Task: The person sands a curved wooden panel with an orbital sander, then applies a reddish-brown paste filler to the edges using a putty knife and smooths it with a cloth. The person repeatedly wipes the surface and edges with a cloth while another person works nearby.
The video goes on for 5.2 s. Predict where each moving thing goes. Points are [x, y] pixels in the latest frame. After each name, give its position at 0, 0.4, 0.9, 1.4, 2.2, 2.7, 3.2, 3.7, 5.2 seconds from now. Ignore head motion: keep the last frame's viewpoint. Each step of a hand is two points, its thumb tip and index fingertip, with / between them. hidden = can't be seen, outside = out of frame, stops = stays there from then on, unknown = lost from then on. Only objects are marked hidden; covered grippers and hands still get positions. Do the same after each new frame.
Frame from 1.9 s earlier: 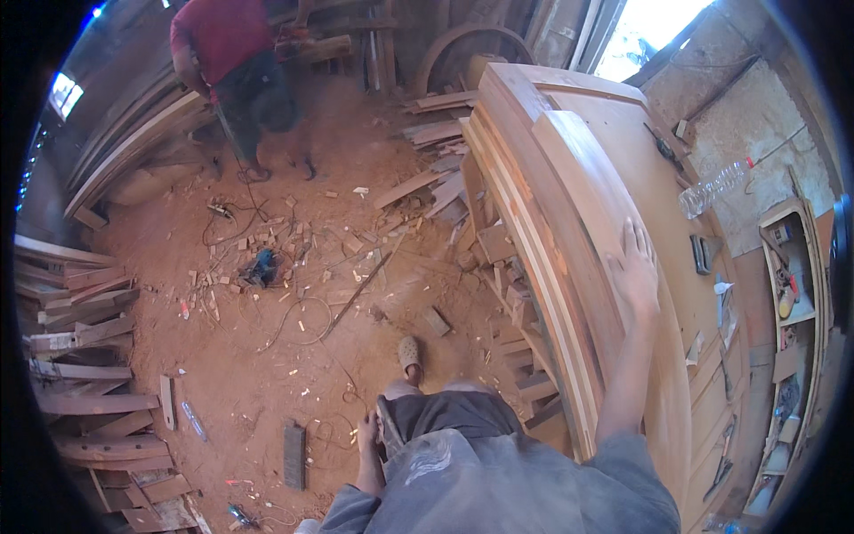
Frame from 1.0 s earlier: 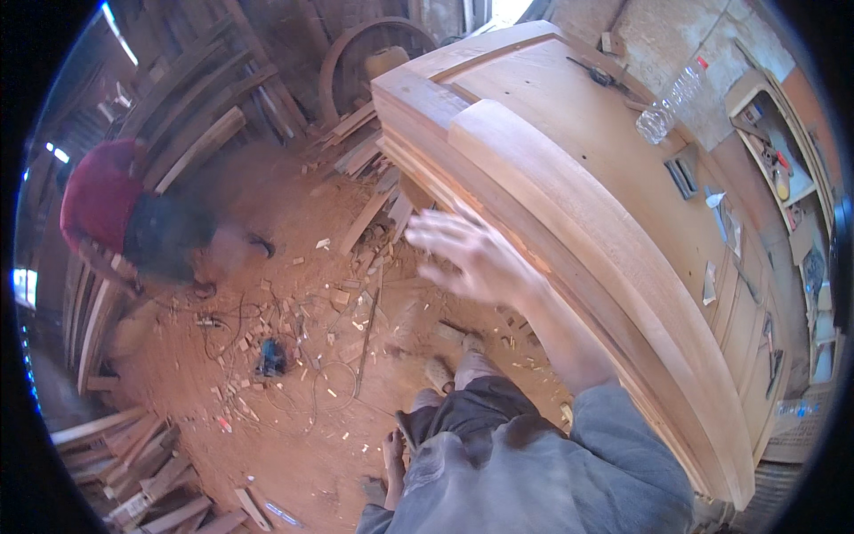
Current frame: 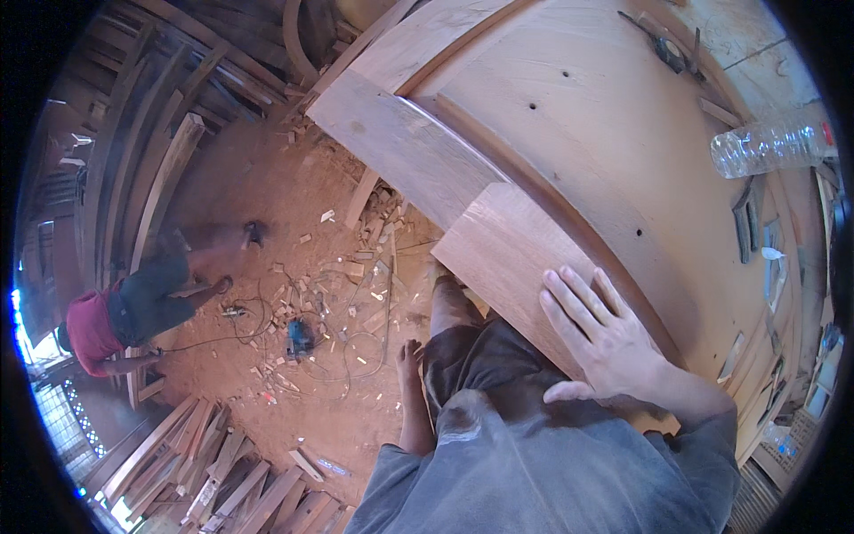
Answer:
left hand: [407, 340]/[414, 339] [375, 310]/[382, 312] [364, 242]/[369, 248] [374, 253]/[375, 259] [371, 227]/[373, 229] [409, 255]/[405, 258] [501, 331]/[492, 324] [531, 422]/[526, 414] [490, 484]/[490, 478]
right hand: [543, 397]/[551, 294] [413, 401]/[388, 308] [370, 297]/[435, 209] [418, 344]/[497, 282] [542, 381]/[615, 378] [426, 404]/[468, 364] [447, 489]/[438, 486] [394, 418]/[385, 410] [482, 531]/[479, 528]

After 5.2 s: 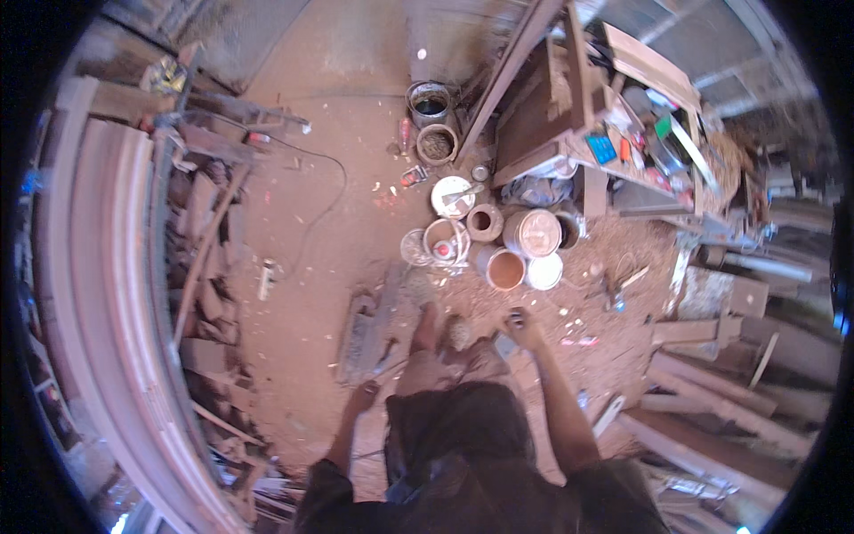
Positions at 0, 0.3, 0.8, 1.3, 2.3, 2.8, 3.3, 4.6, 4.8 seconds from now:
white plastic bucket of filler: [452, 200] [452, 200] [455, 200] [447, 193] [364, 339] [355, 428] [331, 477] outside outside
round white bucket lid: [452, 196] [452, 196] [456, 197] [446, 190] [364, 322] [336, 424] [319, 478] outside outside
putty knife: [462, 195] [462, 195] [469, 188] [456, 178] [378, 294] hidden hidden outside outside
left hand: [380, 389]/[379, 386] [374, 265]/[373, 262] [451, 215]/[444, 219] [433, 202]/[423, 200] [368, 346]/[359, 353] [352, 445]/[362, 444] [339, 490]/[348, 489] outside outside
right hand: [503, 321]/[511, 312] [474, 253]/[477, 241] [469, 195]/[478, 180] [456, 189]/[472, 181] [390, 320]/[391, 295] [357, 410]/[331, 390] [281, 434]/[267, 416] outside outside

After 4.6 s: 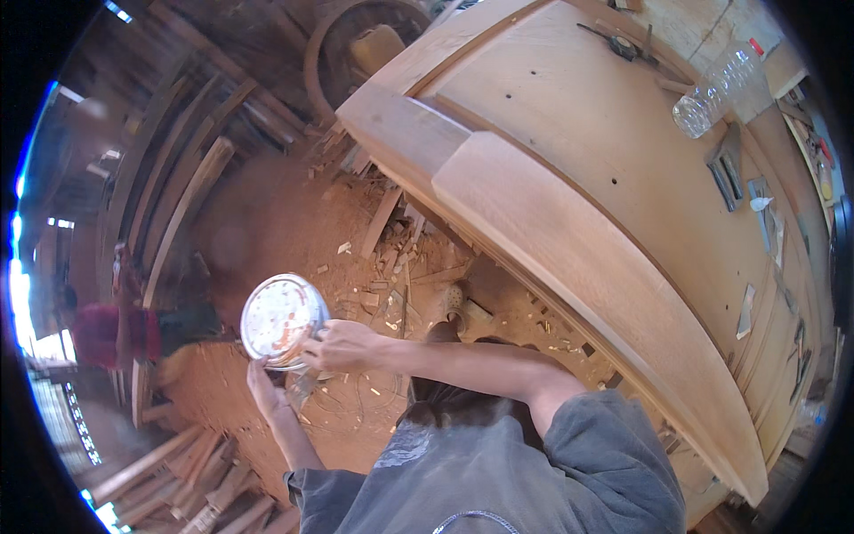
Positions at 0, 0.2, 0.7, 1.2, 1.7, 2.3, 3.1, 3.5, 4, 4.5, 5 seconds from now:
white plastic bucket of filler: [287, 327] [251, 247] [373, 23] [595, 65] [604, 86] [607, 78] stops
round white bucket lid: [283, 320] [251, 238] [388, 9] [614, 42] [613, 72] [619, 71] [738, 198] [690, 239] stops
putty knife: [318, 335] [208, 305] outside outside [618, 15] [613, 8] [773, 170] [753, 177] [722, 137] [685, 101] [647, 70]
left hand: [265, 360]/[265, 357] [219, 301]/[211, 296] [212, 93]/[241, 76] [311, 46]/[328, 39] [582, 91]/[576, 31] [575, 132]/[568, 87] [394, 167]/[382, 144] [396, 120]/[429, 125] [415, 117]/[462, 136] [442, 153]/[447, 147] [442, 150]/[446, 150]
right hand: [324, 360]/[315, 353] [231, 289]/[231, 281] outside [546, 18]/[553, 20] [608, 16]/[613, 21] [601, 10]/[616, 18] [765, 193]/[778, 188] [735, 183]/[746, 163] [630, 92]/[629, 97] [615, 103]/[618, 108] [674, 70]/[665, 85]

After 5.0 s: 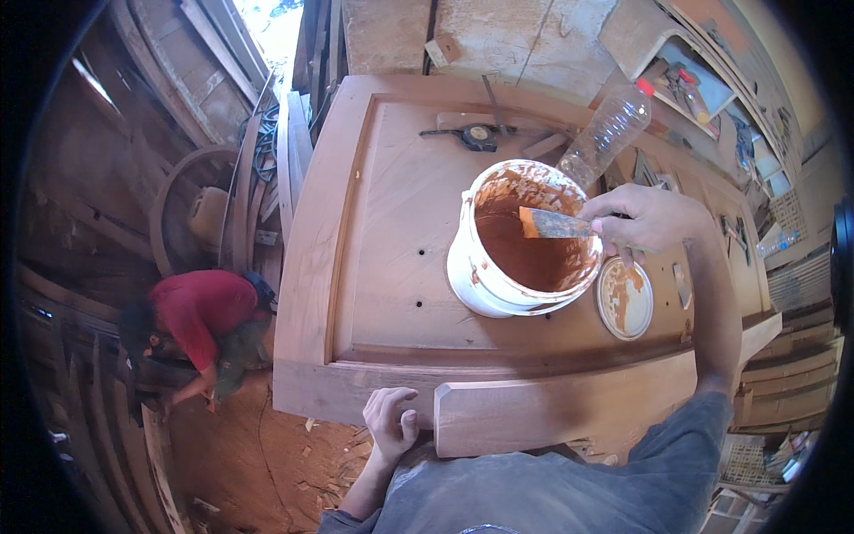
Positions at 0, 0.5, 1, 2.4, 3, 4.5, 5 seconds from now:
putty knife: [567, 226] [604, 230] [602, 240] [466, 457] [462, 442] [468, 433] [500, 440]
left hand: [417, 408]/[411, 394] [414, 406]/[406, 394] [409, 396]/[400, 387] [433, 466]/[429, 389] [438, 456]/[444, 379] [442, 453]/[449, 378] [439, 458]/[450, 383]
right hand: [601, 225]/[586, 227] [635, 259]/[626, 239] [637, 256]/[623, 267] [458, 486]/[471, 454] [450, 483]/[458, 444] [482, 471]/[468, 434] [517, 475]/[497, 445]

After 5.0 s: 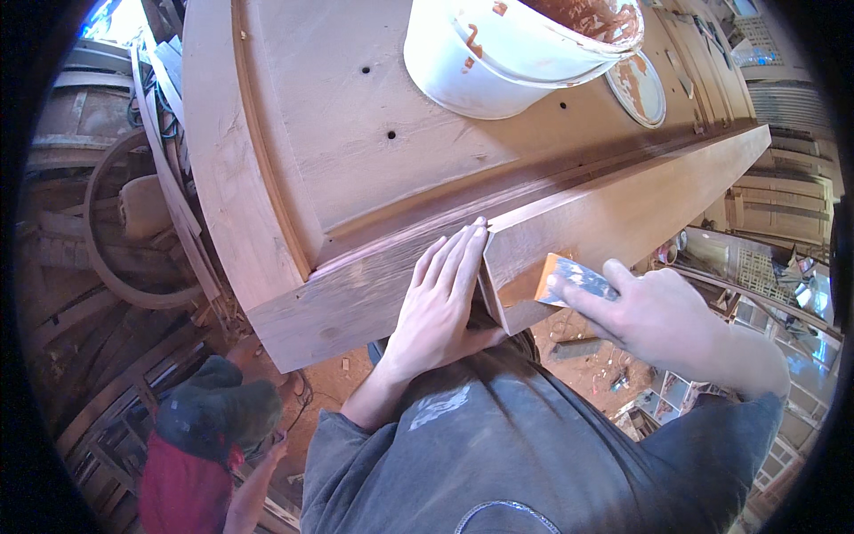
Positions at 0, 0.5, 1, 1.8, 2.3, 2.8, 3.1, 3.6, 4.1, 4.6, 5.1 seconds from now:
putty knife: [574, 283] [615, 307] [527, 324] [577, 304] [592, 275] [564, 304] [610, 280] [613, 294] [619, 280] [624, 275] [599, 287]
left hand: [501, 331]/[479, 228] [494, 329]/[473, 223] [484, 327]/[469, 225] [488, 326]/[462, 226] [488, 332]/[463, 227] [489, 335]/[466, 225] [487, 341]/[468, 231] [489, 338]/[460, 234] [488, 333]/[457, 232] stops
right hand: [611, 324]/[573, 292] [620, 339]/[610, 294] [526, 375]/[523, 327] [576, 338]/[578, 294] [588, 309]/[596, 264] [602, 334]/[561, 300] [635, 314]/[607, 282] [612, 322]/[614, 279] [614, 312]/[624, 267] [614, 300]/[627, 259] [626, 314]/[589, 281]

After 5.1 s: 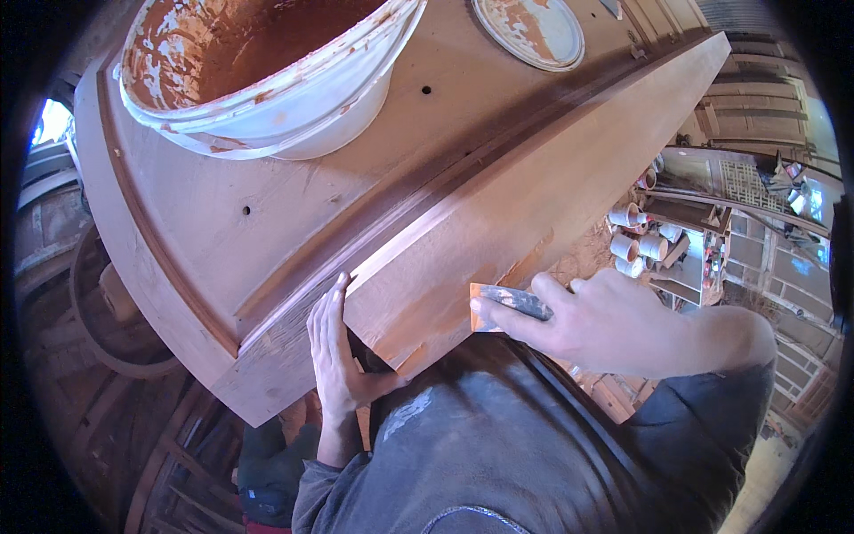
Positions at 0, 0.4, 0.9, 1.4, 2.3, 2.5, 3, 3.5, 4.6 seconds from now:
putty knife: [507, 306] [629, 211] [586, 262] [587, 246] [614, 237] [610, 211] [605, 241] [668, 182] [564, 384]
left hand: [412, 364]/[338, 284] [413, 363]/[337, 289] [412, 374]/[323, 297] [414, 387]/[312, 301] [415, 385]/[311, 304] [416, 383]/[312, 301] [414, 377]/[320, 302] [420, 372]/[319, 302] [419, 362]/[343, 283]
right hand: [551, 328]/[490, 304] [647, 251]/[618, 208] [582, 290]/[585, 243] [586, 277]/[588, 241] [619, 260]/[621, 221] [620, 243]/[620, 201] [626, 275]/[603, 242] [681, 201]/[664, 171] [598, 397]/[540, 398]

